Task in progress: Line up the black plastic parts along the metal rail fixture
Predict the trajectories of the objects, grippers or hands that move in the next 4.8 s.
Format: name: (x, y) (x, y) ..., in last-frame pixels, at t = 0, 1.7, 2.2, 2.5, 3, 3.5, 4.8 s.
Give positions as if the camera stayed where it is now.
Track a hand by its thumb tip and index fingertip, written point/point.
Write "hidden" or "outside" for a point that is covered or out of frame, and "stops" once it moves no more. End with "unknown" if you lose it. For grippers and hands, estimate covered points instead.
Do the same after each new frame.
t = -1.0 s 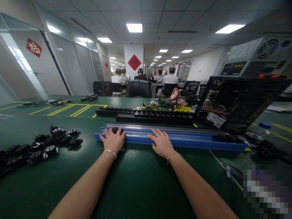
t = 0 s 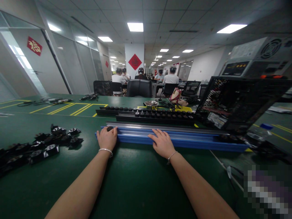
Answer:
black plastic part: (110, 129) (100, 128) (93, 129) (84, 133) (69, 140) (63, 146) (63, 146)
left hand: (116, 129)/(116, 129) (105, 127)/(107, 127) (97, 126)/(100, 126) unknown
right hand: (154, 142)/(148, 135) (155, 142)/(148, 135) (154, 142)/(148, 136) (155, 142)/(148, 136) (155, 143)/(149, 137) (153, 144)/(148, 137) (207, 137)/(211, 132)

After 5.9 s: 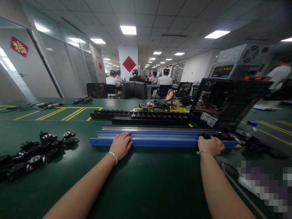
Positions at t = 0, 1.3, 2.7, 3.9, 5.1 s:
black plastic part: (206, 136) (196, 136) (187, 135) (187, 135) (183, 135)
left hand: (132, 142)/(133, 139) (133, 137)/(134, 138) (144, 147)/(142, 139) stops
right hand: (202, 136)/(206, 136) (192, 136)/(196, 136) (184, 136)/(188, 137) (182, 135)/(187, 137) (179, 135)/(183, 137)

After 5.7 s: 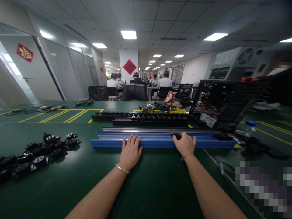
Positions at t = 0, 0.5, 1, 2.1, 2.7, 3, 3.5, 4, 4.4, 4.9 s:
black plastic part: (178, 136) (177, 136) (177, 136) (172, 136) (171, 136) (170, 136) (168, 136) (166, 136) (164, 136) (162, 136)
right hand: (174, 136)/(179, 138) (174, 136)/(179, 138) (174, 136)/(179, 137) (169, 136)/(174, 138) (168, 136)/(173, 138) (167, 136)/(173, 139) (166, 137)/(171, 139) (165, 137)/(168, 139) (165, 138)/(167, 139) (163, 138)/(165, 138)

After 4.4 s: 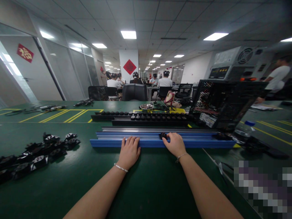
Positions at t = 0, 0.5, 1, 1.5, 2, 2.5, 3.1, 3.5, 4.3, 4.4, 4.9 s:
black plastic part: (163, 136) (161, 136) (159, 136) (159, 136) (157, 136) (155, 136) (153, 136) (151, 136) (148, 136) (147, 136) (145, 136)
right hand: (164, 138)/(167, 138) (162, 138)/(164, 138) (161, 139)/(163, 138) (161, 139)/(162, 138) (161, 139)/(160, 138) (159, 140)/(158, 137) (156, 141)/(155, 137) (154, 143)/(154, 137) (151, 147)/(151, 136) stops

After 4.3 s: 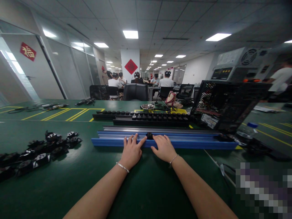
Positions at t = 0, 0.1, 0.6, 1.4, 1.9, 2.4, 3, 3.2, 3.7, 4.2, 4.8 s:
black plastic part: (150, 136) (149, 136) (146, 136) (143, 136) (140, 135) (137, 135) (134, 135) (133, 135) (131, 135) (127, 135) (124, 134)
left hand: (139, 149)/(146, 137) (139, 149)/(146, 137) (139, 150)/(146, 137) (141, 147)/(146, 136) (141, 147)/(145, 136) (139, 147)/(142, 136) (137, 146)/(139, 136) (137, 146)/(137, 136) (141, 145)/(135, 136) (137, 141)/(131, 135) (133, 139)/(128, 134)

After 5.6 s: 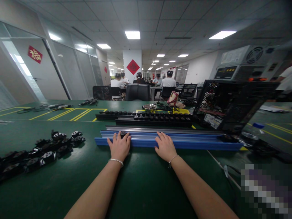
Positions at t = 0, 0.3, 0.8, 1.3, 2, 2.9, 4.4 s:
black plastic part: (123, 134) (120, 134) (119, 134) (117, 134) (116, 133) (111, 134) (104, 133)
left hand: (130, 137)/(128, 133) (126, 136)/(125, 133) (124, 136)/(125, 133) (122, 136)/(123, 133) (120, 136)/(121, 133) (116, 134)/(116, 133) (109, 133)/(109, 132)

